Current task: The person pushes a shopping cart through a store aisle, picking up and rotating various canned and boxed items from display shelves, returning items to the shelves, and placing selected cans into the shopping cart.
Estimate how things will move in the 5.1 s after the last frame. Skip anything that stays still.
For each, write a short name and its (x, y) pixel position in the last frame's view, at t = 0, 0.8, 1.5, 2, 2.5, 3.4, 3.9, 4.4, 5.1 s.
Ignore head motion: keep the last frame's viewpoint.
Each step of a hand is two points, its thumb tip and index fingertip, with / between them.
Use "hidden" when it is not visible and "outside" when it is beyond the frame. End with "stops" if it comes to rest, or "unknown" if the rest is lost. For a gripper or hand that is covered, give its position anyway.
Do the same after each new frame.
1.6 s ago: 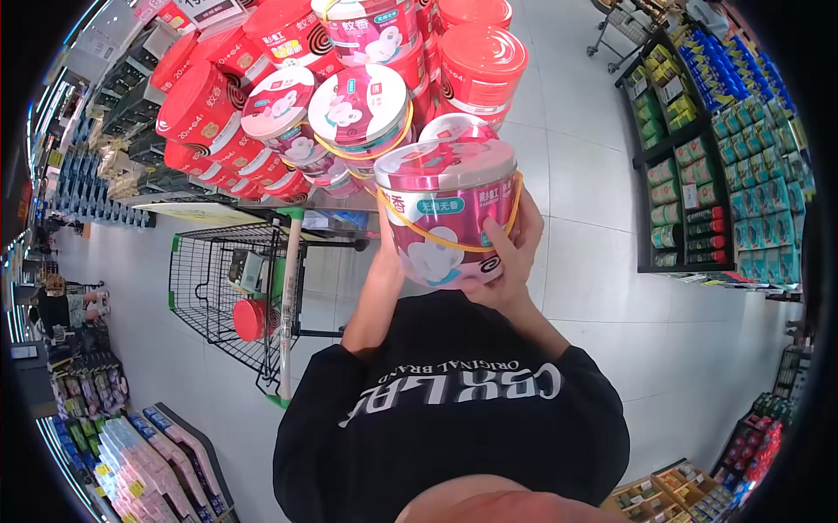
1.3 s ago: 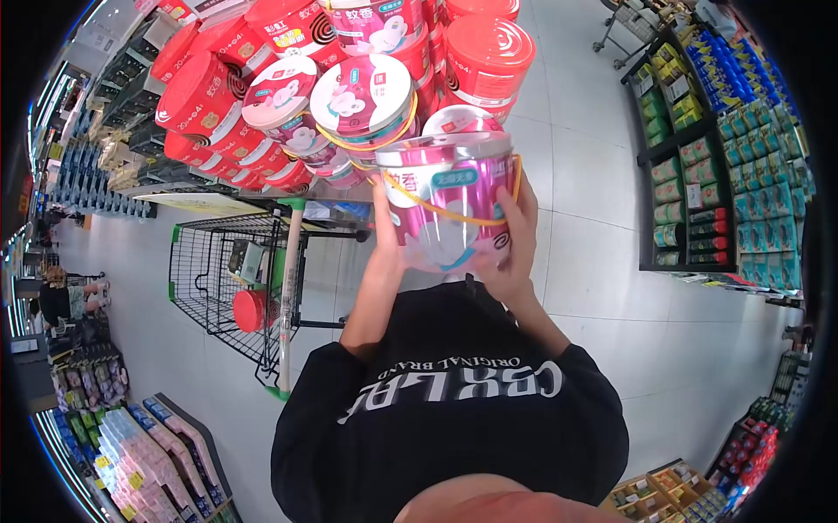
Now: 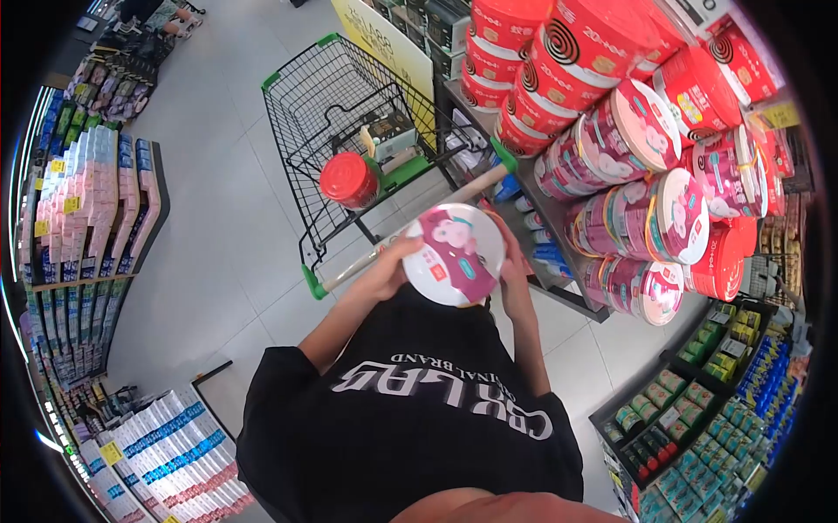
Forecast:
pink mosquito coil tub with yellow handle: (453, 255) (329, 162) (235, 41) stops
wire shopping cart with green trim: (360, 150) (344, 127) (349, 128) (307, 109) (272, 88) (253, 38) (244, 16) (244, 9) (243, 7)
dark green sanitary pad pack: (392, 135) (392, 135) (392, 135) (392, 135) (392, 135) (392, 135) (290, 44) (297, 39) (326, 49)
left hand: (421, 239)/(434, 225) (324, 196)/(315, 193) (332, 231)/(324, 222) (301, 177)/(298, 182) (265, 140)/(258, 147) (245, 72)/(238, 77) (273, 35)/(270, 22) (279, 24)/(277, 15) (313, 26)/(316, 35)
right hand: (502, 261)/(499, 220) (411, 213)/(417, 203) (454, 184)/(450, 179) (405, 151)/(399, 148) (341, 113)/(337, 109) (272, 53)/(285, 48) (274, 30)/(284, 31) stops

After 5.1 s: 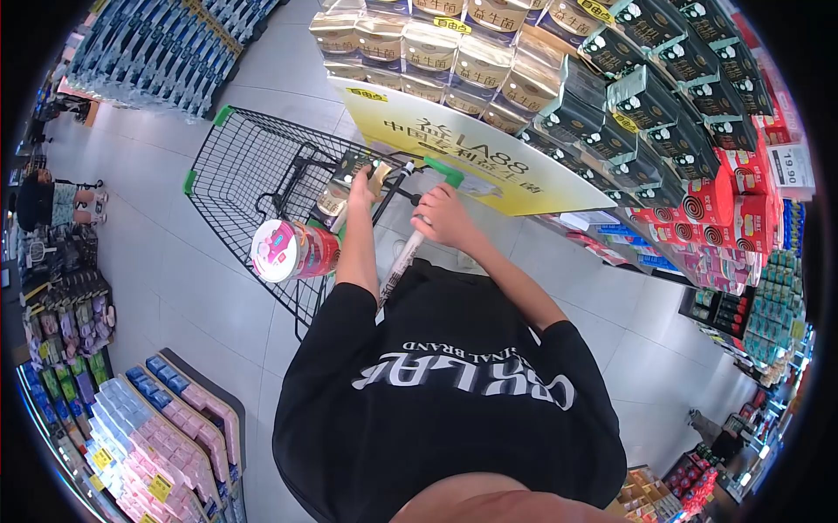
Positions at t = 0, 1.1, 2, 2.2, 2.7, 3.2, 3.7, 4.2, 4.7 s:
dark green sanitary pad pack: (356, 170) (358, 173) (506, 175) (519, 180) (548, 190) (531, 201) (622, 59) (601, 73) (601, 73)
left hand: (367, 162)/(373, 170) (359, 171)/(368, 174) (510, 211)/(497, 170) (529, 214)/(513, 170) (543, 250)/(564, 205) (535, 217)/(525, 181) (473, 215)/(460, 190) (359, 202)/(335, 191) (360, 213)/(329, 190)
right hand: (416, 222)/(420, 216) (419, 225)/(426, 219) (521, 205)/(549, 159) (535, 210)/(563, 166) (583, 192)/(553, 175) (560, 218)/(572, 175) (631, 83)/(650, 47) (587, 119)/(595, 85) (521, 269)/(526, 254)

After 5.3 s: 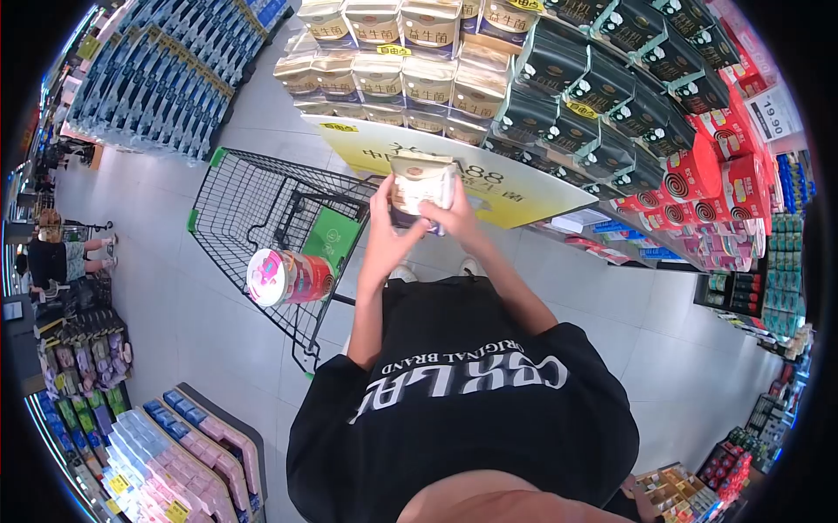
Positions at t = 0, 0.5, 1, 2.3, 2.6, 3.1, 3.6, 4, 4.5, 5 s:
pink mosquito coil tub with yellow handle: (278, 277) (278, 277) (278, 277) (278, 277) (278, 277) (278, 277) (278, 277) (278, 277) (375, 314) (404, 331)
wire shopping cart with green trim: (285, 229) (285, 229) (285, 229) (292, 231) (287, 231) (285, 231) (304, 236) (332, 252) (380, 274) (380, 274)
gold sanitary pad pack: (423, 190) (458, 204) (476, 203) (486, 38) (488, 34) (472, 90) stops
left hand: (426, 224)/(387, 180) (459, 229)/(448, 201) (481, 261)/(483, 210) (374, 299)/(357, 290) (375, 296)/(365, 288) (375, 295)/(373, 293) (360, 311)/(367, 328) (404, 331)/(396, 334) (365, 348)/(361, 339) (372, 377)/(380, 347)
right hand: (422, 205)/(434, 169) (465, 216)/(468, 183) (505, 192)/(471, 183) (486, 44)/(489, 16) (488, 29)/(487, 8) (401, 242)/(397, 239) (414, 253)/(410, 244) (462, 284)/(460, 260) (446, 321)/(436, 300) (415, 335)/(408, 316)

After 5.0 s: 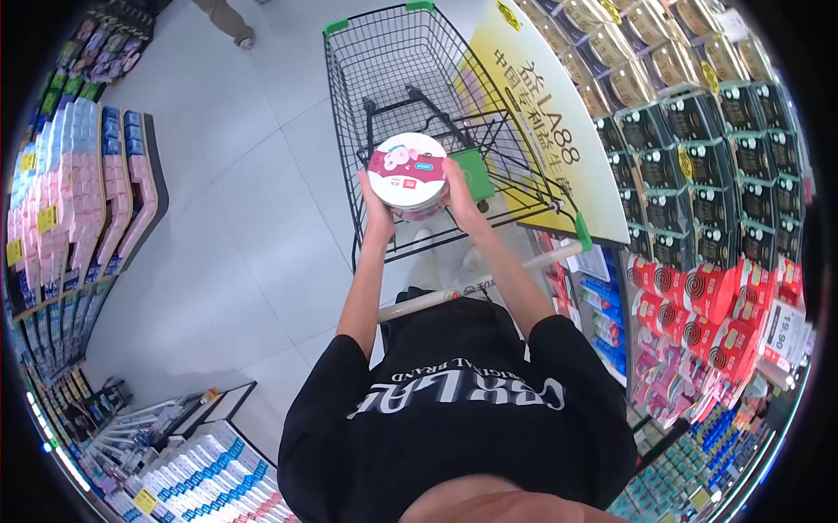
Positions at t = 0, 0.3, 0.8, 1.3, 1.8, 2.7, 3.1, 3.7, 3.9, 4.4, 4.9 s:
pink mosquito coil tub with yellow handle: (409, 177) (476, 213) (573, 387) (591, 443) (638, 427) (676, 446) (685, 423) stops
red mosquito coil tub: (403, 189) (403, 189) (403, 189) (403, 189) (403, 189) (403, 189) (403, 189) (403, 189) (403, 189) (416, 203) (409, 210)
left hand: (358, 171)/(384, 162) (440, 179)/(478, 188) (593, 374)/(597, 375) (600, 469)/(620, 442) (627, 454)/(653, 413) (662, 456)/(689, 434) (666, 434)/(683, 418) (544, 401)/(543, 391) (511, 390)/(508, 380) (414, 263)/(401, 255) (401, 199)/(399, 201)
right hand: (444, 163)/(439, 155) (512, 277)/(550, 225) (589, 447)/(608, 427) (602, 463)/(606, 441) (631, 453)/(638, 431) (659, 453)/(671, 450) (669, 431)/(684, 429) (604, 400)/(610, 393) (566, 393)/(565, 388) (465, 249)/(466, 228) (431, 196)/(434, 191)

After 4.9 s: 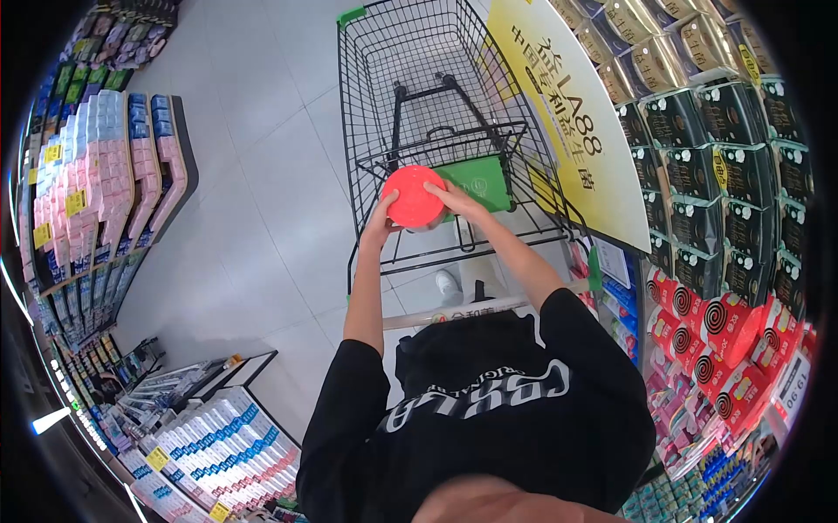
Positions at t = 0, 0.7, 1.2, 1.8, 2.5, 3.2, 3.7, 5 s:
red mosquito coil tub: (414, 197) (495, 333) (537, 408) (565, 416) (745, 366) (756, 345) stops
wire shopping cart with green trim: (439, 137) (439, 137) (439, 137) (439, 137) (439, 137) (453, 146) (433, 111) (394, 6)
left hand: (393, 190)/(397, 190) (441, 337)/(486, 326) (517, 435)/(543, 408) (509, 470)/(543, 462) (715, 403)/(765, 366) (502, 261)/(490, 233) (427, 232)/(423, 221) (388, 61)/(385, 59)
right hand: (424, 187)/(435, 180) (498, 412)/(549, 358) (524, 464)/(572, 443) (574, 455)/(580, 408) (723, 413)/(746, 426) (569, 303)/(583, 287) (547, 242)/(551, 248) (708, 39)/(734, 36)

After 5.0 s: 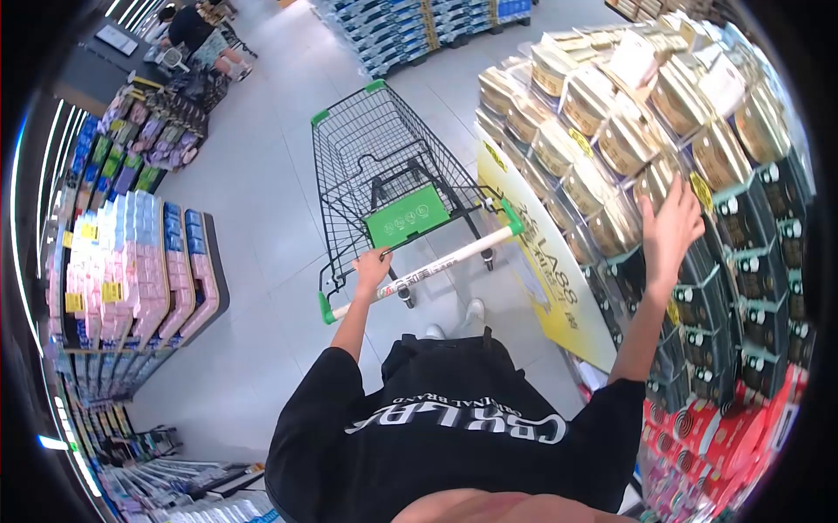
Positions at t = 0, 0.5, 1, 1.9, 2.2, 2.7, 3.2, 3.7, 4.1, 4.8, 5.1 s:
dark green sanitary pad pack: (697, 261) (697, 261) (697, 261) (697, 261) (697, 261) (697, 261) (697, 261) (697, 261) (697, 261) (697, 261) (685, 247)
gold sanitary pad pack: (659, 186) (659, 193) (446, 243) (471, 261) (476, 253) (470, 260) (385, 220) (421, 207) stops
left hand: (389, 255)/(387, 251) (389, 254)/(385, 245) (427, 272)/(427, 211) (453, 271)/(468, 237) (460, 260)/(467, 233) (440, 304)/(454, 269) (373, 228)/(365, 214) (402, 197)/(408, 203) (410, 214)/(409, 215) (413, 252)/(409, 241) (418, 251)/(414, 246)
right hand: (649, 199)/(679, 176) (652, 199)/(679, 177) (438, 261)/(453, 210) (450, 277)/(507, 243) (457, 282)/(511, 257) (491, 268)/(470, 247) (385, 265)/(403, 234) (400, 278)/(412, 261) (402, 279)/(416, 266) (679, 263)/(715, 248) (671, 270)/(703, 247)

